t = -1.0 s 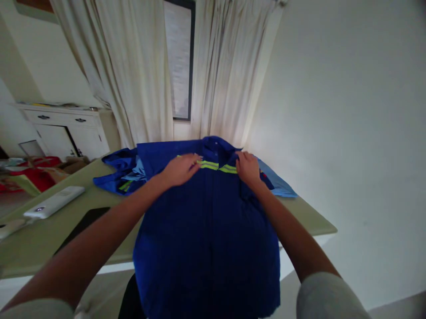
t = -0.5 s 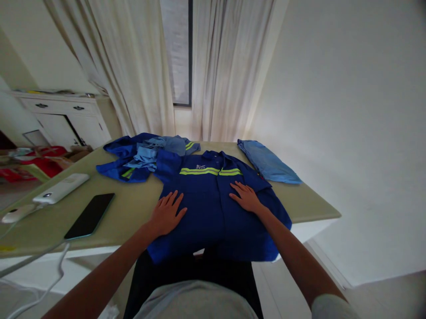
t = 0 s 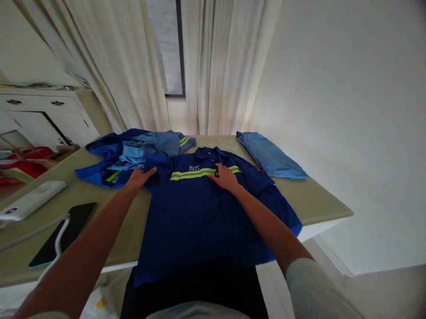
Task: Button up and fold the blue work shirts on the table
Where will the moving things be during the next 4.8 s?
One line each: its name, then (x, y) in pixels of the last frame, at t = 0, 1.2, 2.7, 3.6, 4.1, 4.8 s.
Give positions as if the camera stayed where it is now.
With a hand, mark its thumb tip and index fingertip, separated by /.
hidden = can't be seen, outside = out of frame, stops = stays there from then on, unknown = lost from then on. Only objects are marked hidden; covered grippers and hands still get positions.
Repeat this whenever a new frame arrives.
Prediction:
dark blue work shirt with reflective chest stripes: (208, 204) (207, 194) (208, 187) stops
left hand: (158, 169)/(153, 168) (205, 168)/(204, 162) (204, 161)/(205, 164) (204, 161)/(204, 161) (204, 160)/(204, 163) (202, 161)/(206, 160)
right hand: (210, 175)/(216, 165) (214, 161)/(213, 158) (207, 164)/(206, 163) (205, 162)/(208, 162) (206, 162)/(205, 164) (208, 160)/(209, 162)

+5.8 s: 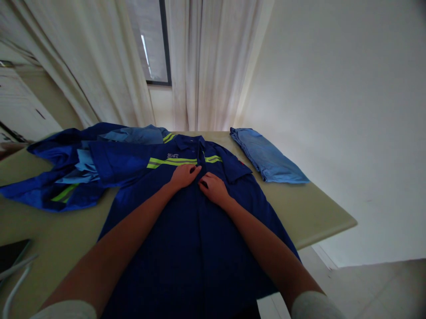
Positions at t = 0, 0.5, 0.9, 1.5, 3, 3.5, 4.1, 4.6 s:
dark blue work shirt with reflective chest stripes: (198, 199) (200, 195) (197, 186) (198, 182) (194, 195) stops
left hand: (199, 168)/(196, 174) (200, 168)/(200, 173) (194, 168)/(195, 170) (201, 176)/(193, 180) (204, 196)/(200, 200) (206, 195)/(200, 198) (206, 195)/(199, 197) (205, 200)/(193, 208)
right hand: (199, 184)/(199, 184) (200, 180)/(203, 181) (199, 179)/(198, 176) (198, 190)/(198, 190) (202, 216)/(201, 218) (202, 210)/(208, 213) (200, 212)/(209, 211) (199, 216)/(207, 213)

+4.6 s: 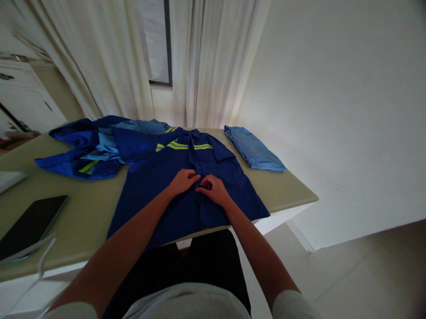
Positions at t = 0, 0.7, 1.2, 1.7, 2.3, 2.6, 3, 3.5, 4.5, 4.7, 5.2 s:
dark blue work shirt with reflective chest stripes: (194, 174) (194, 174) (193, 174) (192, 174) (192, 173) (193, 174) (194, 174) (194, 188) (196, 180) (197, 181) (199, 182)
left hand: (200, 176)/(191, 182) (201, 176)/(191, 182) (200, 180)/(191, 185) (201, 177)/(192, 182) (201, 179)/(194, 182) (202, 177)/(198, 181) (202, 192)/(207, 188) (208, 220)/(216, 206) (196, 170)/(197, 162) stops
right hand: (196, 188)/(202, 187) (198, 187)/(201, 187) (200, 188)/(199, 188) (198, 189)/(198, 189) (200, 187)/(199, 189) (200, 183)/(203, 185) (211, 176)/(213, 173) (203, 194)/(209, 182) (206, 152)/(204, 150) (218, 157)/(224, 147) (232, 156)/(235, 154)

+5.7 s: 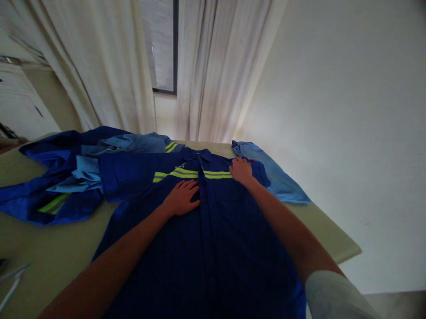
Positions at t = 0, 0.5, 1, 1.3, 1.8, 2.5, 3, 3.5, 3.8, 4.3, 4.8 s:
left hand: (202, 200)/(203, 187) (183, 184)/(184, 177) (159, 174)/(156, 168) (200, 194)/(197, 180) (197, 186)/(195, 175) (200, 184)/(200, 173) (201, 185)/(203, 183) (201, 178)/(201, 177) stops
right hand: (232, 165)/(234, 162) (226, 173)/(237, 170) (226, 173)/(236, 169) (225, 172)/(235, 168) (202, 190)/(202, 182) (199, 192)/(204, 181) (211, 177)/(209, 182) (209, 179)/(207, 177) (206, 176)/(208, 176) (204, 174)/(204, 173) (205, 176)/(204, 173)

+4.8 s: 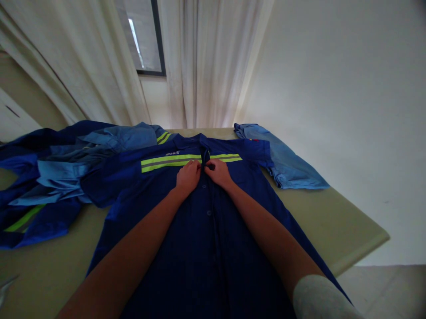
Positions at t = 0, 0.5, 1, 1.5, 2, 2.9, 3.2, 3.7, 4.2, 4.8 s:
left hand: (199, 169)/(201, 168) (198, 169)/(200, 168) (198, 169)/(200, 168) (198, 169)/(199, 168) (198, 167)/(199, 167) (200, 169)/(201, 165) (201, 169)/(203, 166) (199, 164)/(198, 164) (199, 181)/(201, 180) (201, 187)/(203, 184)
right hand: (206, 167)/(204, 165) (204, 169)/(201, 167) (204, 169)/(202, 170) (204, 167)/(202, 168) (203, 168)/(201, 167) (202, 165)/(202, 166) (202, 166)/(202, 168) (202, 178)/(203, 174) (211, 184)/(209, 185) (207, 187)/(206, 187)

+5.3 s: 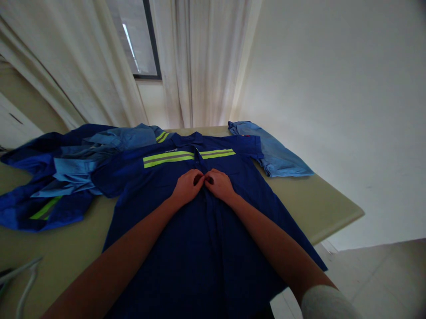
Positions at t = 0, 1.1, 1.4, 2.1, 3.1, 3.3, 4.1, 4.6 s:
left hand: (201, 179)/(203, 178) (201, 179)/(201, 178) (201, 178)/(202, 176) (202, 191)/(200, 186) (202, 199)/(206, 197) (205, 197)/(206, 195) stops
right hand: (204, 180)/(203, 180) (204, 176)/(203, 177) (204, 179)/(205, 176) (212, 192)/(211, 194) (209, 199)/(207, 197) (208, 200)/(207, 198) (207, 193)/(207, 194) (207, 191)/(207, 192)

